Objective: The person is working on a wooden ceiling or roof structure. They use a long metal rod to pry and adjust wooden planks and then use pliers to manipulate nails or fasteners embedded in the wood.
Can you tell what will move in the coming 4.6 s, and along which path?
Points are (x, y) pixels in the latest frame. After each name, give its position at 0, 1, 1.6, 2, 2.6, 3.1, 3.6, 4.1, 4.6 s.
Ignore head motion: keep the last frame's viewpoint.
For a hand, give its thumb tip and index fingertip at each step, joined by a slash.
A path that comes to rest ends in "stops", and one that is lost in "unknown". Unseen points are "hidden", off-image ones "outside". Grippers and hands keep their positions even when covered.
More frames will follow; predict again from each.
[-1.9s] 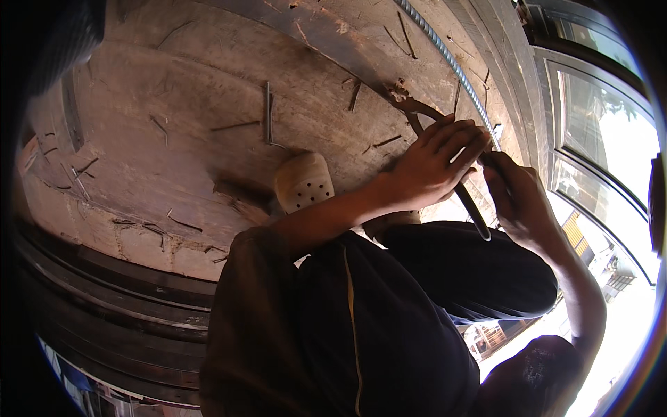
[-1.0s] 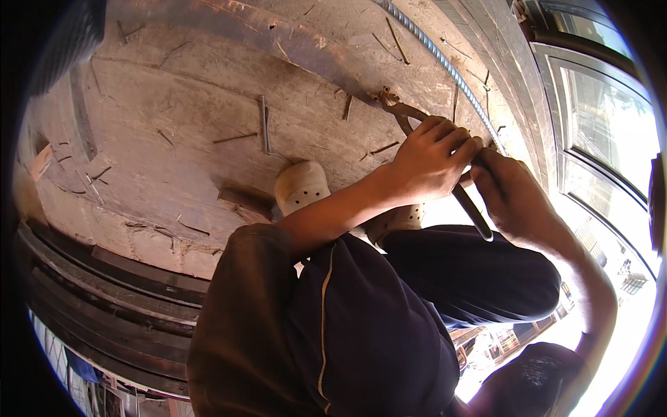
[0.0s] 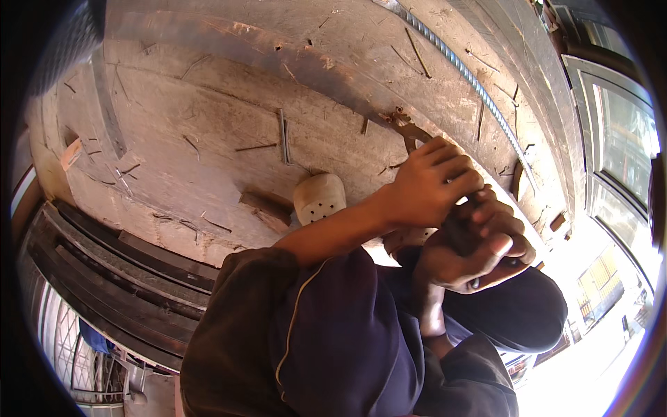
black-handled pincer pliers: (450, 186) (417, 209) (462, 206) (455, 181) (447, 180) (423, 164) (449, 186) (461, 191) (453, 195)
left hand: (468, 200)/(473, 185) (428, 212)/(447, 189) (461, 215)/(497, 185) (469, 201)/(502, 164) (467, 203)/(492, 176) (449, 187)/(465, 148) (473, 206)/(491, 186) (476, 206)/(494, 194) (460, 198)/(495, 172)
right hand: (502, 244)/(503, 238) (405, 246)/(447, 228) (458, 254)/(524, 222) (450, 230)/(534, 200) (471, 234)/(559, 219) (418, 191)/(518, 193) (462, 245)/(531, 233) (488, 248)/(537, 237) (563, 220)/(526, 232)

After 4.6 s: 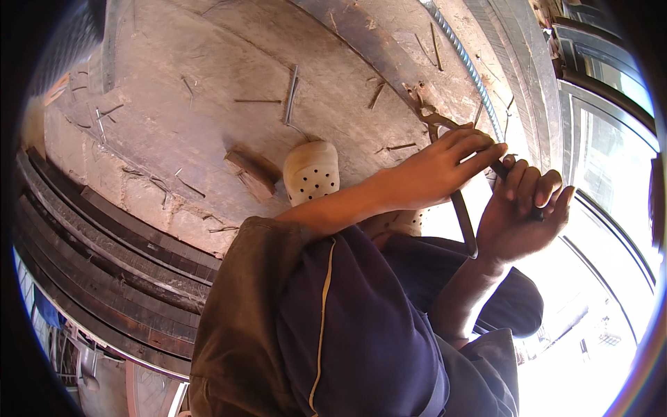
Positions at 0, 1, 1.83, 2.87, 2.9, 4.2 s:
black-handled pincer pliers: (467, 165) (471, 152) (466, 139) (469, 155) (471, 153) (470, 146)
left hand: (466, 175)/(506, 149) (488, 168)/(506, 139) (481, 181)/(500, 139) (483, 183)/(504, 159) (486, 180)/(507, 155) (465, 188)/(519, 135)
right hand: (566, 190)/(537, 198) (570, 162)/(540, 178) (491, 160)/(543, 156) (497, 195)/(536, 176) (502, 192)/(539, 173) (502, 193)/(561, 204)

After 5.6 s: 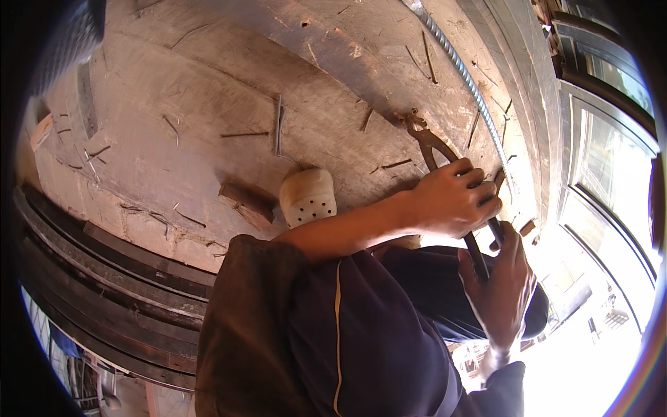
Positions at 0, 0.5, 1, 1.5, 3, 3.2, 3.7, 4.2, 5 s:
black-handled pincer pliers: (459, 190) (463, 194) (471, 172) (472, 162) (470, 158) (473, 170) (468, 192) (406, 214) (207, 147)
left hand: (484, 217)/(489, 206) (488, 219)/(493, 207) (509, 203)/(509, 185) (515, 200)/(516, 185) (501, 197)/(509, 178) (499, 203)/(509, 183) (477, 220)/(506, 206) (426, 235)/(449, 225) (209, 132)/(198, 114)
right hand: (470, 259)/(502, 225) (480, 256)/(488, 228) (509, 245)/(528, 222) (510, 244)/(530, 234) (513, 243)/(535, 201) (507, 227)/(526, 206) (516, 239)/(509, 224) (454, 249)/(456, 219) (470, 259)/(472, 266)

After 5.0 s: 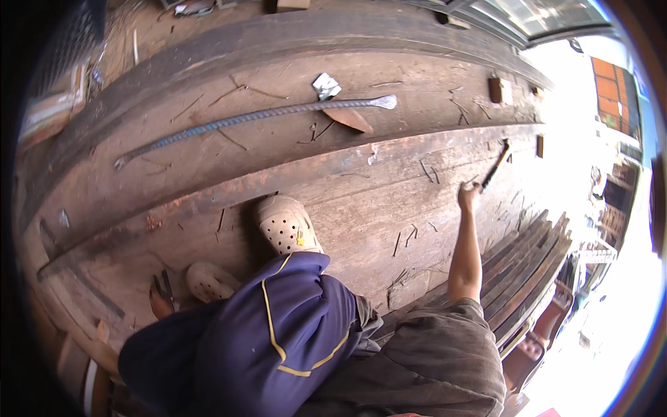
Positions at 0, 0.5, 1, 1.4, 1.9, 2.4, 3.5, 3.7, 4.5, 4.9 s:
orange and black claw hammer: (494, 168) (489, 168) (492, 166) (487, 178) (475, 195) (461, 213) (123, 273) (100, 260) (114, 271) (103, 254)
left hand: (157, 285)/(147, 280) (144, 289)/(136, 281) (165, 293)/(159, 289) (158, 294)/(156, 291) (155, 286)/(158, 278) (162, 275)/(163, 263) (157, 230)/(147, 223) (121, 220)/(120, 218) (143, 231)/(139, 219) (123, 209)/(122, 203)
right hand: (459, 185)/(471, 187) (477, 192)/(476, 203) (476, 191)/(475, 201) (437, 179)/(440, 188) (431, 180)/(434, 190) (488, 230)/(487, 241) (67, 269)/(81, 273) (58, 261)/(67, 259) (70, 287)/(74, 275) (59, 253)/(65, 254)

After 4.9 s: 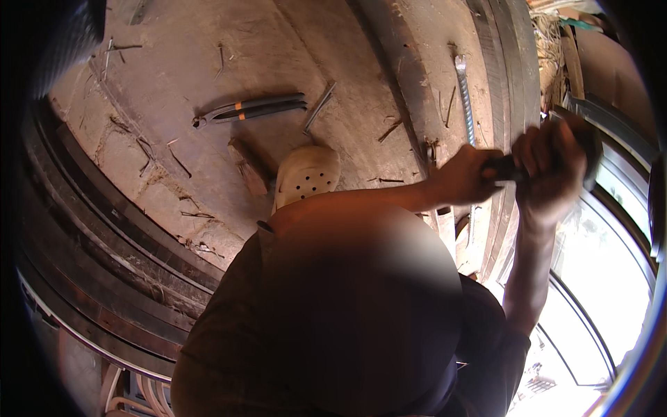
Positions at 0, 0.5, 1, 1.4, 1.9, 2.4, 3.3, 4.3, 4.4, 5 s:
orange and black claw hammer: (496, 169) (454, 122) (446, 142) (364, 115) (208, 57) (231, 50) stops
blue rebar crowbar: (470, 130) (470, 130) (470, 130) (454, 126) (486, 240) (465, 275) (464, 275) (440, 267) (436, 262) (435, 260)
left hand: (503, 183)/(500, 170) (475, 95)/(463, 119) (475, 144)/(459, 155) (361, 72)/(384, 106) (225, 57)/(193, 66) (430, 250)/(450, 221) (456, 262)/(463, 259) (447, 248)/(451, 246) (446, 248)/(450, 245) (446, 258)/(445, 246)
right hand: (561, 121)/(553, 136) outside/(426, 2) (540, 158)/(517, 128) (464, 187)/(467, 189) (499, 313)/(498, 322) (482, 341)/(483, 351) (479, 334)/(483, 343) (455, 368)/(463, 373) (453, 371)/(465, 371) (452, 354)/(461, 358)

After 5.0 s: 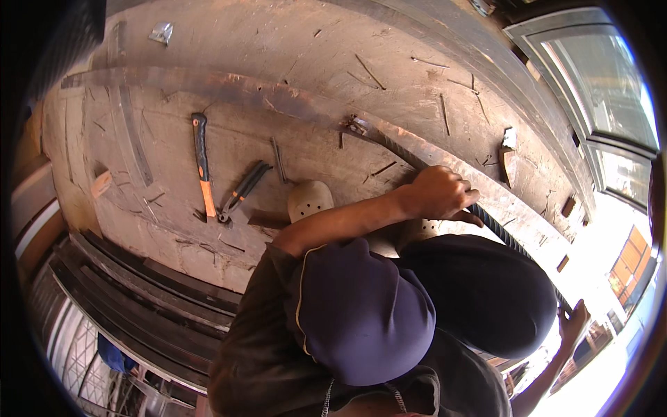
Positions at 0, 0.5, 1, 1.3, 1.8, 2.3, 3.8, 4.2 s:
blue rebar crowbar: (483, 215) (495, 213) (511, 210) (502, 211) (497, 187) (470, 191) (452, 190) (445, 186)
left hand: (470, 210)/(463, 198) (485, 230)/(476, 188) (487, 224)/(477, 185) (474, 205)/(470, 189) (489, 205)/(465, 175) (471, 206)/(460, 180) (465, 197)/(467, 155) (459, 193)/(461, 146)
right hand: (563, 311)/(573, 311) (591, 341)/(606, 333) (608, 330)/(623, 318) (607, 324)/(623, 316) (581, 267)/(598, 273) (560, 260)/(565, 265) (549, 227)/(554, 215) (551, 213)/(553, 198)

